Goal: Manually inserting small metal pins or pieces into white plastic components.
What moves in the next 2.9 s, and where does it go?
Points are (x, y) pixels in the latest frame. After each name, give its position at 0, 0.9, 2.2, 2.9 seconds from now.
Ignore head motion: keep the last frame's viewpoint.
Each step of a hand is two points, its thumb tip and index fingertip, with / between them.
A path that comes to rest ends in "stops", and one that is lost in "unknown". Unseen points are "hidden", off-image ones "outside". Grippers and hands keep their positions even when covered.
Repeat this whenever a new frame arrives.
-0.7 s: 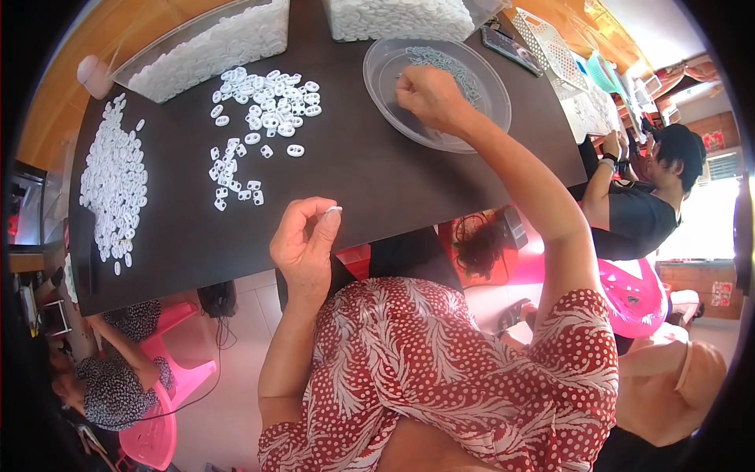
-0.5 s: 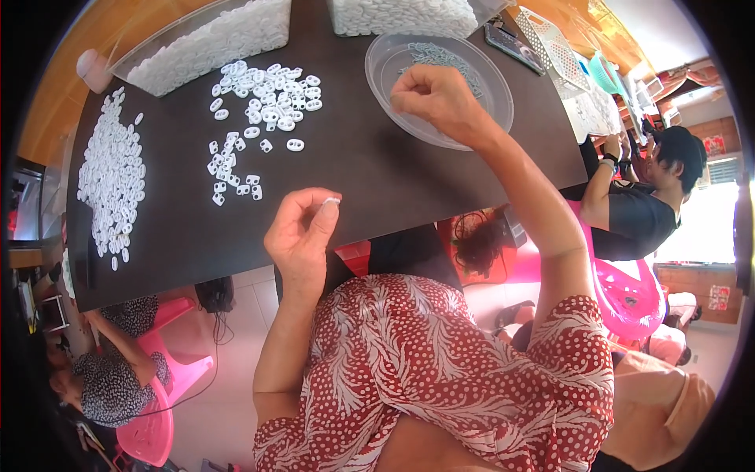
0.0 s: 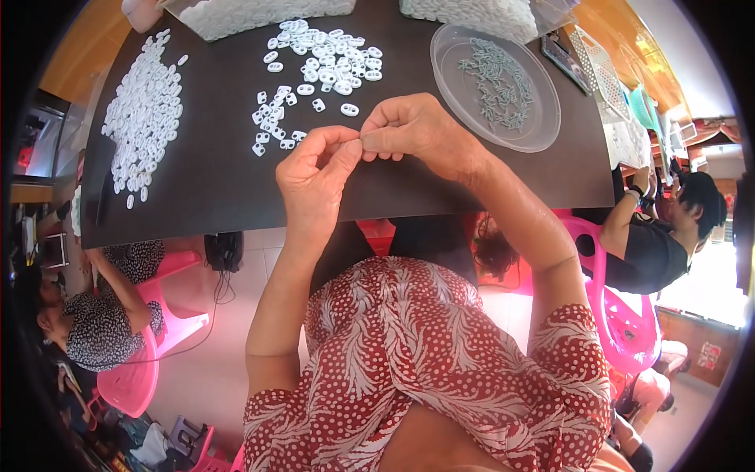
left hand: (356, 142)/(358, 134) (327, 128)/(330, 137) (335, 158)/(333, 140) (338, 166)/(338, 152)
right hand: (367, 142)/(366, 144) (348, 130)/(342, 109) (353, 150)/(352, 130) (352, 160)/(350, 143)

